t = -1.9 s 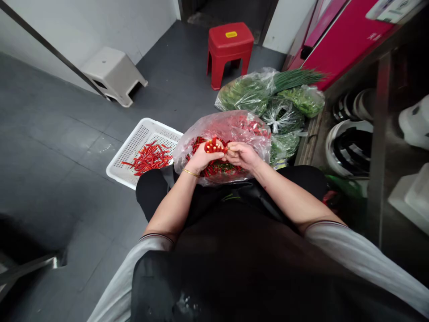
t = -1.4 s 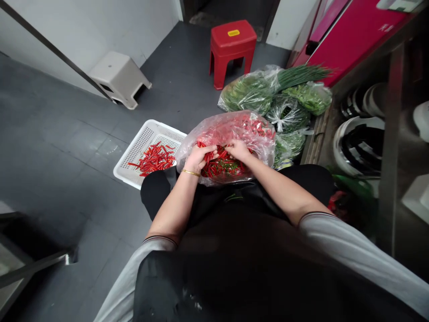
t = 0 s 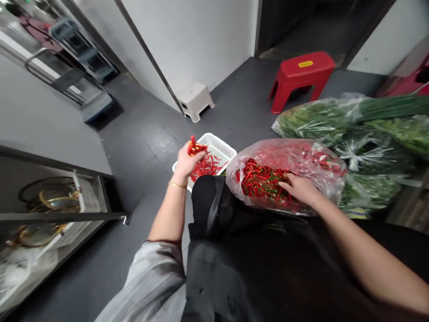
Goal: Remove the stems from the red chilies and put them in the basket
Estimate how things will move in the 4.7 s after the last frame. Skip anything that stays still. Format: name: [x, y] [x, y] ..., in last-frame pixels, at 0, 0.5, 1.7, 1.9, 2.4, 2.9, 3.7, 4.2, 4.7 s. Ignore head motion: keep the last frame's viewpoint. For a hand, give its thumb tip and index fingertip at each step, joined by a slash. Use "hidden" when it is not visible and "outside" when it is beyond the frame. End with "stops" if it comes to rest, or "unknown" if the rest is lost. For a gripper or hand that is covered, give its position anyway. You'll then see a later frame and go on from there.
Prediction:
clear plastic bag of red chilies: [285, 176] [290, 166] [335, 155] [328, 156] [316, 164] [312, 165] stops
handful of red chilies: hidden hidden hidden hidden hidden [277, 167] [276, 178] [272, 168] [261, 171]
left hand: [209, 155]/[204, 149] [237, 167]/[231, 148] [264, 121]/[260, 126] [246, 138]/[245, 129] [251, 174]/[245, 173] [279, 168]/[281, 170] [276, 177]/[277, 181] [277, 169]/[274, 173] [272, 164]/[267, 175]
right hand: [276, 179]/[279, 179] [294, 149]/[296, 133] [296, 203]/[290, 202] [289, 204]/[278, 196] [267, 164]/[267, 165] [286, 167]/[281, 172] [278, 181]/[277, 187] [281, 173]/[274, 179] [272, 170]/[275, 173]

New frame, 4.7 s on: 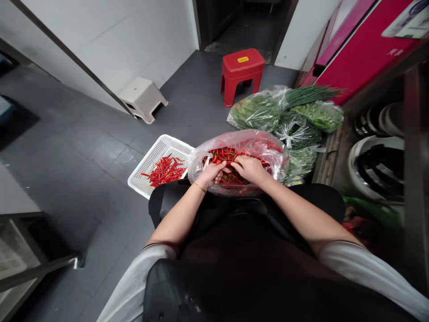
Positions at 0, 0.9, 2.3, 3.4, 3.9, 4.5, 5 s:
handful of red chilies: [220, 170] [220, 180] [217, 172] [226, 169] [212, 163] [225, 171] [216, 173]
left hand: [228, 161]/[226, 172] [230, 181]/[226, 186] [227, 168]/[221, 173] [235, 175]/[234, 169] [223, 162]/[217, 165] [234, 179]/[230, 176] [224, 168]/[221, 169]
right hand: [230, 167]/[233, 168] [236, 166]/[239, 180] [235, 164]/[238, 165] [231, 164]/[235, 170] [232, 175]/[232, 173] [229, 170]/[230, 177] [225, 159]/[226, 157]

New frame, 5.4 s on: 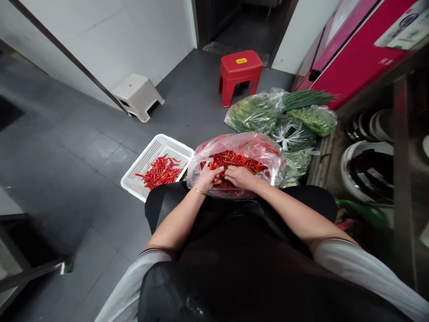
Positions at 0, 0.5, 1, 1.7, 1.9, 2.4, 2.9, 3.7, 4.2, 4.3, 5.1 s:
handful of red chilies: [214, 167] [213, 168] [221, 183] [213, 166] [214, 167] [213, 166] [224, 177] [225, 172] [220, 168] stops
left hand: [226, 166]/[219, 170] [228, 170]/[221, 169] [233, 174]/[225, 176] [227, 166]/[218, 170] [229, 165]/[219, 169] [226, 164]/[217, 167] [236, 175]/[226, 178] [235, 176]/[227, 177] [232, 171]/[227, 168] [234, 173]/[228, 172] [230, 175]/[229, 172]
right hand: [226, 175]/[227, 177] [228, 157]/[231, 156] [229, 191]/[230, 194] [240, 167]/[243, 167] [237, 168]/[238, 166] [233, 175]/[239, 175] [229, 194]/[231, 197] [229, 165]/[231, 166] [228, 158]/[229, 163] [228, 161]/[229, 164] [239, 163]/[246, 168]

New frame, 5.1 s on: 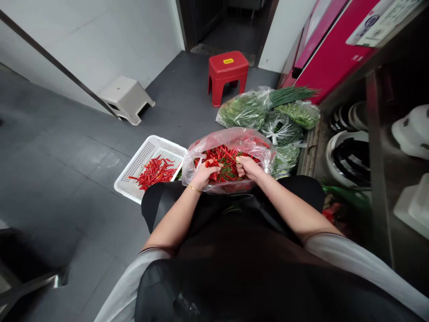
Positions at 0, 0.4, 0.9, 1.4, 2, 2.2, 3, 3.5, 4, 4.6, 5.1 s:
handful of red chilies: [211, 164] [214, 162] [166, 157] hidden hidden hidden hidden hidden hidden hidden hidden
handful of red chilies: hidden hidden hidden hidden hidden [206, 160] [224, 164] [222, 169] [230, 167] [225, 165] [219, 162]
left hand: [221, 169]/[220, 166] [222, 165]/[220, 164] [182, 158]/[180, 156] [172, 160]/[170, 157] [219, 162]/[221, 162] [214, 155]/[210, 157] [234, 165]/[228, 171] [233, 166]/[224, 168] [235, 166]/[228, 170] [233, 164]/[225, 169] [230, 165]/[223, 167]
right hand: [230, 157]/[237, 161] [222, 167]/[229, 173] [224, 165]/[228, 169] [211, 163]/[213, 163] [230, 164]/[227, 165] [232, 168]/[230, 166] [227, 155]/[230, 161] [241, 170]/[244, 171] [237, 172]/[239, 174] [226, 175]/[231, 180] [231, 158]/[233, 164]

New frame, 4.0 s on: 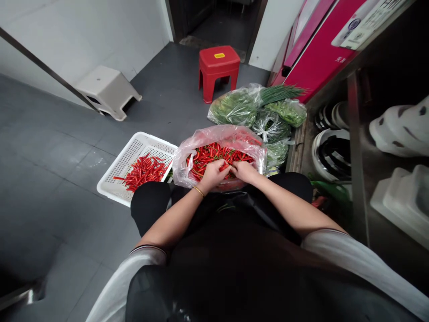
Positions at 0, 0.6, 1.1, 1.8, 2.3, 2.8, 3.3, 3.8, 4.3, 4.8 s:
handful of red chilies: [223, 166] [218, 164] [213, 162] [207, 165] [212, 165] [206, 158] [211, 168] [193, 157] [200, 155] [205, 157]
left hand: [228, 166]/[222, 170] [226, 164]/[218, 169] [223, 165]/[216, 166] [214, 158]/[212, 165] [216, 166]/[214, 166] [214, 161]/[211, 160] [216, 170]/[212, 173] [205, 153]/[198, 159] [209, 154]/[206, 160] [217, 160]/[212, 160]
right hand: [230, 172]/[232, 173] [219, 175]/[224, 180] [224, 158]/[227, 163] [217, 163]/[218, 164] [214, 165]/[216, 169] [217, 153]/[218, 155] [211, 160]/[213, 164] [208, 169]/[204, 167] [232, 158]/[232, 157] [220, 151]/[222, 154]

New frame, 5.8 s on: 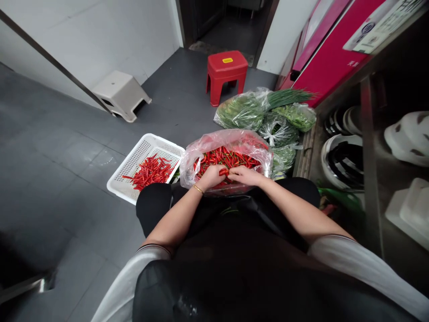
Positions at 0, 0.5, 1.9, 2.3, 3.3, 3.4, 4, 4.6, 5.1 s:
handful of red chilies: [223, 172] [209, 163] [211, 164] [223, 173] [209, 164] [211, 165] [220, 167] [210, 162] [213, 164]
left hand: [226, 176]/[227, 174] [222, 164]/[213, 165] [223, 167]/[218, 167] [226, 179]/[223, 178] [221, 168]/[218, 168] [219, 169]/[218, 168] [230, 171]/[226, 166] [222, 169]/[219, 168] [222, 166]/[220, 166]
right hand: [227, 176]/[233, 180] [230, 154]/[232, 155] [227, 174]/[232, 177] [227, 176]/[229, 183] [227, 162]/[232, 163] [226, 162]/[230, 162] [226, 173]/[231, 180] [232, 171]/[232, 169] [226, 174]/[224, 175]

